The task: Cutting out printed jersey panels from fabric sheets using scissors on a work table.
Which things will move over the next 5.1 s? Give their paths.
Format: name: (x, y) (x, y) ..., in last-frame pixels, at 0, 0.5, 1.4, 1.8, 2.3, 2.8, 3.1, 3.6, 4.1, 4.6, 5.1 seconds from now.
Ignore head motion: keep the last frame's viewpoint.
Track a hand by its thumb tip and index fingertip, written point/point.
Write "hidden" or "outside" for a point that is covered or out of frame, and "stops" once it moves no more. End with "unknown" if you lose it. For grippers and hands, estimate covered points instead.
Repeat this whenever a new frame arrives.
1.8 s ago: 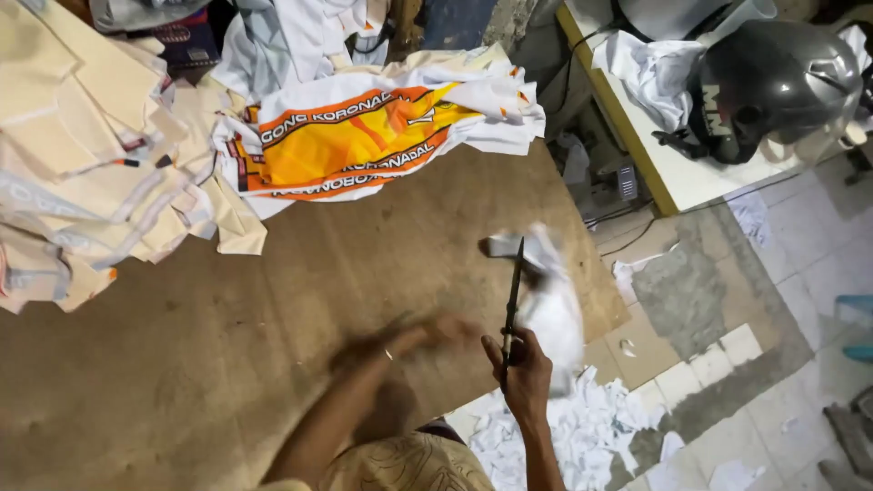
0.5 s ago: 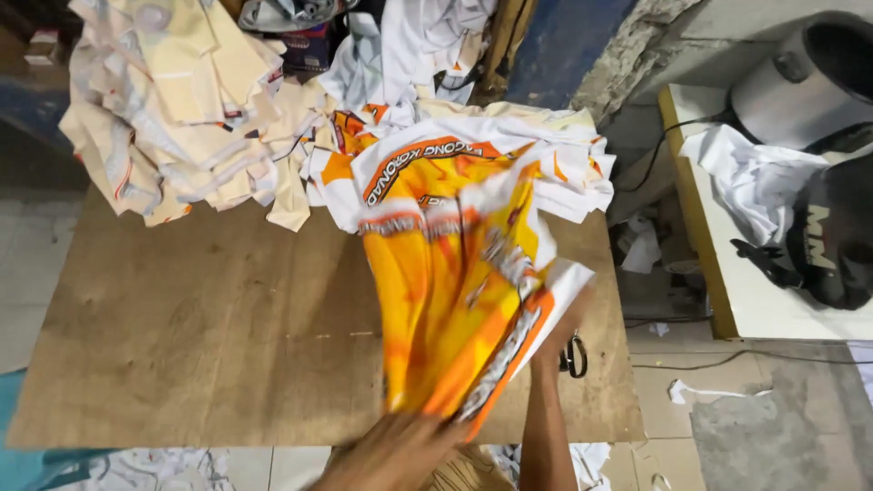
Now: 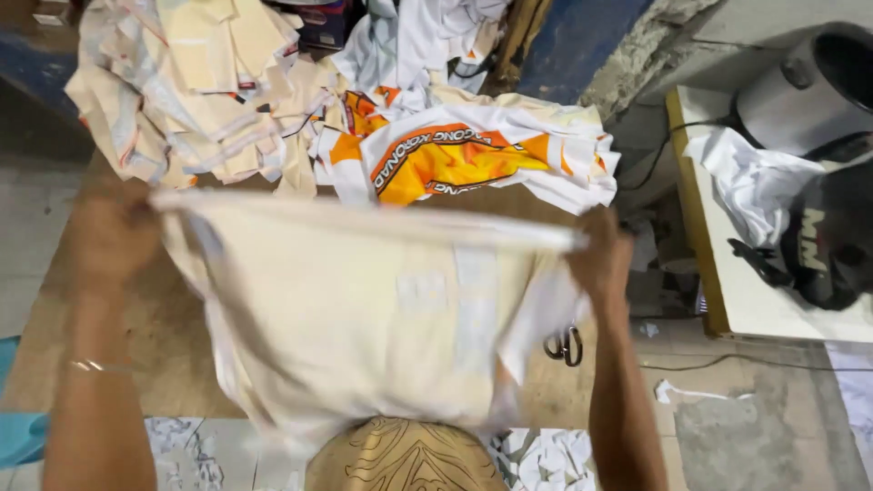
orange Team Lakay 19 jersey panel: (375, 314) (342, 184) (315, 276) (283, 360) (290, 357) (340, 315) (338, 310) (340, 301) (329, 308) stops
left hand: (157, 202)/(159, 192) (78, 211)/(70, 215) (138, 377)/(148, 366) (104, 447)/(110, 430) (103, 410)/(97, 421) (262, 253)/(262, 242) (322, 181)/(311, 147) (210, 224)/(191, 186) (214, 333)/(183, 306) (219, 266)/(194, 246) (179, 299)/(182, 281)
right hand: (577, 257)/(585, 225) (637, 271)/(643, 255) (525, 384)/(519, 370) outside/(552, 477) (556, 452)/(546, 441) (495, 312)/(511, 298) (487, 314)/(499, 303) (490, 313)/(503, 301) (506, 335)/(521, 320) (531, 329)/(550, 306) (526, 296)/(531, 302)

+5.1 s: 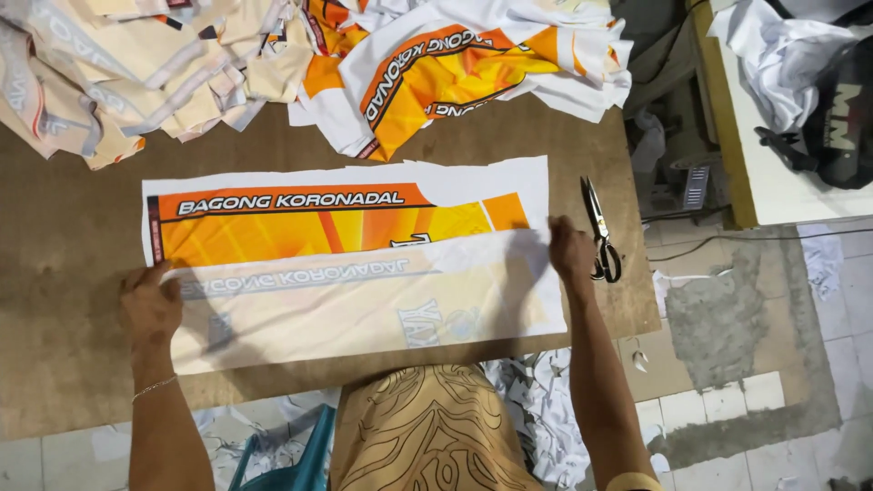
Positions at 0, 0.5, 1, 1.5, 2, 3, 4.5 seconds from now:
orange Team Lakay 19 jersey panel: (357, 266) (352, 266) (363, 262) (360, 265) (349, 255) (346, 281) (354, 294)
left hand: (171, 280)/(168, 259) (162, 277)/(155, 266) (139, 242)/(144, 238) (140, 227)/(145, 227) (147, 245)/(105, 236) (182, 352)/(150, 357) (133, 249)/(137, 242)
right hand: (553, 219)/(556, 224) (529, 244)/(532, 242) (533, 223)/(537, 222) (533, 205)/(535, 204) (543, 227)/(560, 218) (540, 299)/(558, 286) (457, 215)/(452, 206)

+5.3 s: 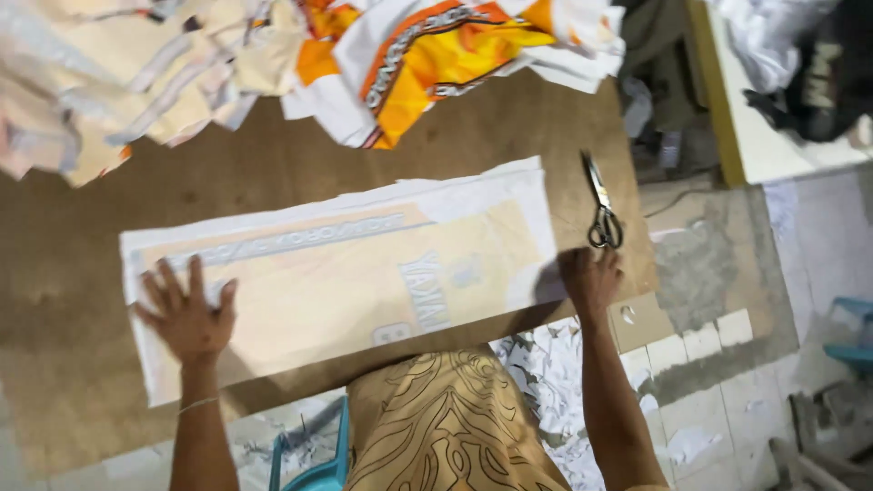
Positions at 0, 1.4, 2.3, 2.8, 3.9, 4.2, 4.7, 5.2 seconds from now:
black-handled scissors: (602, 205) (602, 210) (570, 384) (503, 348) (481, 329) (488, 307) (484, 291) (495, 285)
orange Team Lakay 19 jersey panel: (348, 280) (302, 269) (302, 269) (302, 269) (308, 261) (311, 253) stops
left hand: (234, 284)/(193, 254) (551, 298)/(538, 290) (481, 191)/(477, 191) (491, 243)/(488, 233) (488, 239)/(491, 237) (488, 238)/(491, 236) (482, 230)/(495, 213) (479, 239)/(489, 237)
right hand: (568, 256)/(586, 251) (594, 242)/(606, 233) (556, 411)/(560, 387) (491, 378)/(499, 367) (458, 339)/(466, 350) (461, 303)/(459, 328) (475, 276)/(459, 300) (485, 264)/(472, 286)

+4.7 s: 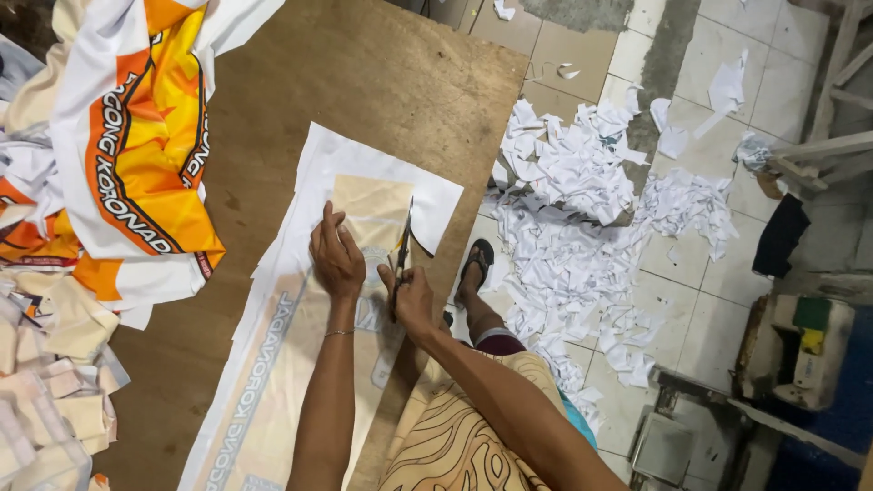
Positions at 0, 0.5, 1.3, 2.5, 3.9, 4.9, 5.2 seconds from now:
black-handled scissors: (402, 256) (403, 244) (449, 217) (424, 170) (339, 122) (332, 159) (332, 180)
orange Team Lakay 19 jersey panel: (303, 355) (301, 354) (308, 352) (318, 372) (312, 380) (321, 386) (323, 383)
left hand: (340, 227)/(332, 203) (355, 227)/(357, 217) (397, 225)/(364, 210) (409, 204)/(357, 202) (404, 161)/(370, 174) (398, 160)/(361, 178) (378, 206)/(359, 231)
right hand: (379, 262)/(401, 279) (373, 246)/(395, 262) (465, 251)/(478, 225) (455, 169)/(442, 170) (367, 119)/(345, 118) (363, 143)/(339, 139) (358, 168)/(338, 161)

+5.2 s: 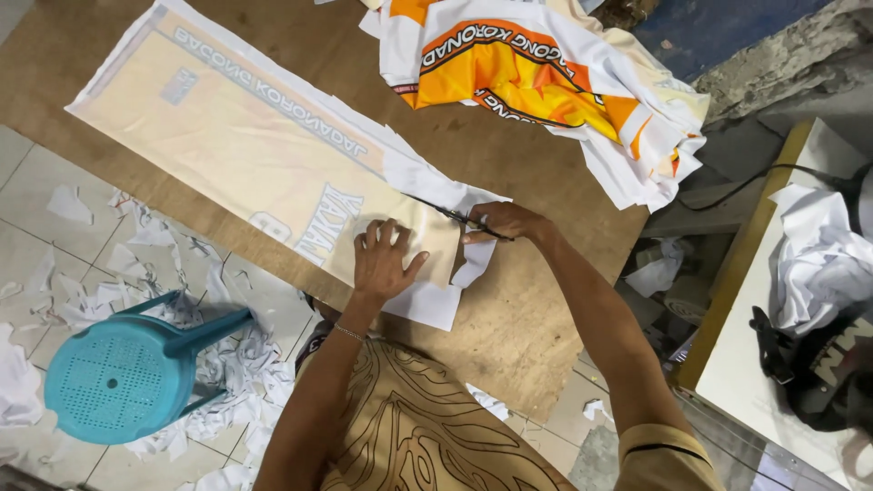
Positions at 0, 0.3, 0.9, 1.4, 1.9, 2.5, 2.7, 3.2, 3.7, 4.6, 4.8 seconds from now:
black-handled scissors: (457, 217) (446, 211) (402, 204) (376, 195) (411, 167) (411, 157) (391, 146) (362, 128) (332, 113) (276, 74) (279, 76)
left hand: (425, 253)/(405, 231) (416, 253)/(408, 230) (344, 205)/(348, 188) (339, 208)/(344, 188) (348, 213)/(350, 185) (347, 213)/(349, 184) (346, 214)/(349, 184) (344, 217)/(346, 184) (342, 219)/(341, 184) (232, 133)/(226, 102) (231, 133)/(225, 101)
right hand: (463, 242)/(473, 226) (448, 239)/(462, 221) (389, 230)/(415, 224) (357, 221)/(372, 222) (406, 197)/(433, 176) (408, 191)/(422, 173) (380, 174)/(406, 162) (345, 156)/(376, 141) (319, 142)/(353, 125) (259, 103)/(299, 92) (268, 108)/(300, 93)

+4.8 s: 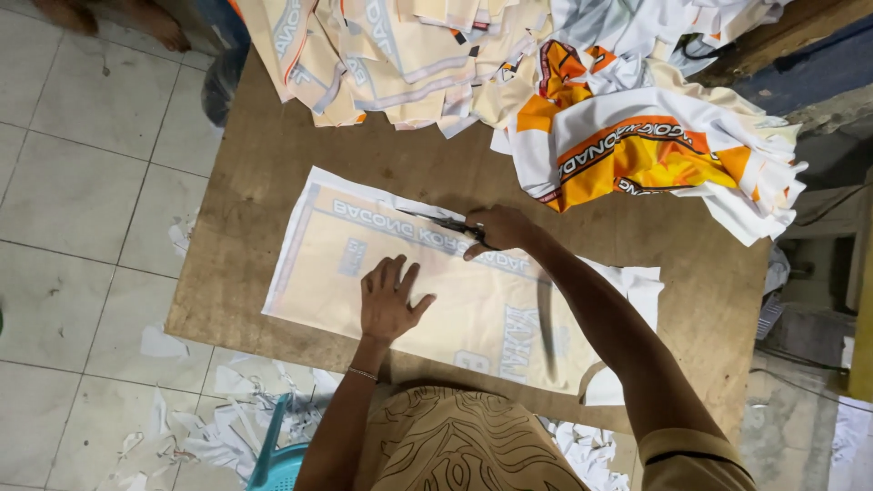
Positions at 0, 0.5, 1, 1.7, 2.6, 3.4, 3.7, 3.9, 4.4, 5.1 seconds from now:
black-handled scissors: (450, 224) (421, 219) (390, 210) (350, 197) (635, 462) (614, 351) (451, 422) (399, 416) (374, 397) (376, 368)
orange Team Lakay 19 jersey panel: (439, 293) (447, 296) (453, 298) (447, 288) (430, 291) (522, 296) stops
white fabric offcut: hidden hidden hidden (576, 284) outside hidden hidden hidden hidden hidden
left hand: (434, 295)/(417, 265) (434, 298)/(415, 268) (433, 300)/(412, 269) (406, 304)/(404, 268) (429, 325)/(427, 287) (364, 355)/(354, 326) (324, 460)/(328, 423) (332, 389)/(331, 372) (379, 351)/(368, 329) (370, 360)/(354, 340)
right hand: (457, 260)/(466, 230) (432, 257)/(441, 226) (398, 248)/(416, 218) (355, 236)/(374, 208) (643, 446)/(636, 431) (598, 374)/(598, 377) (431, 447)/(436, 442) (386, 451)/(390, 442) (354, 421)/(362, 423) (361, 391)/(366, 394)

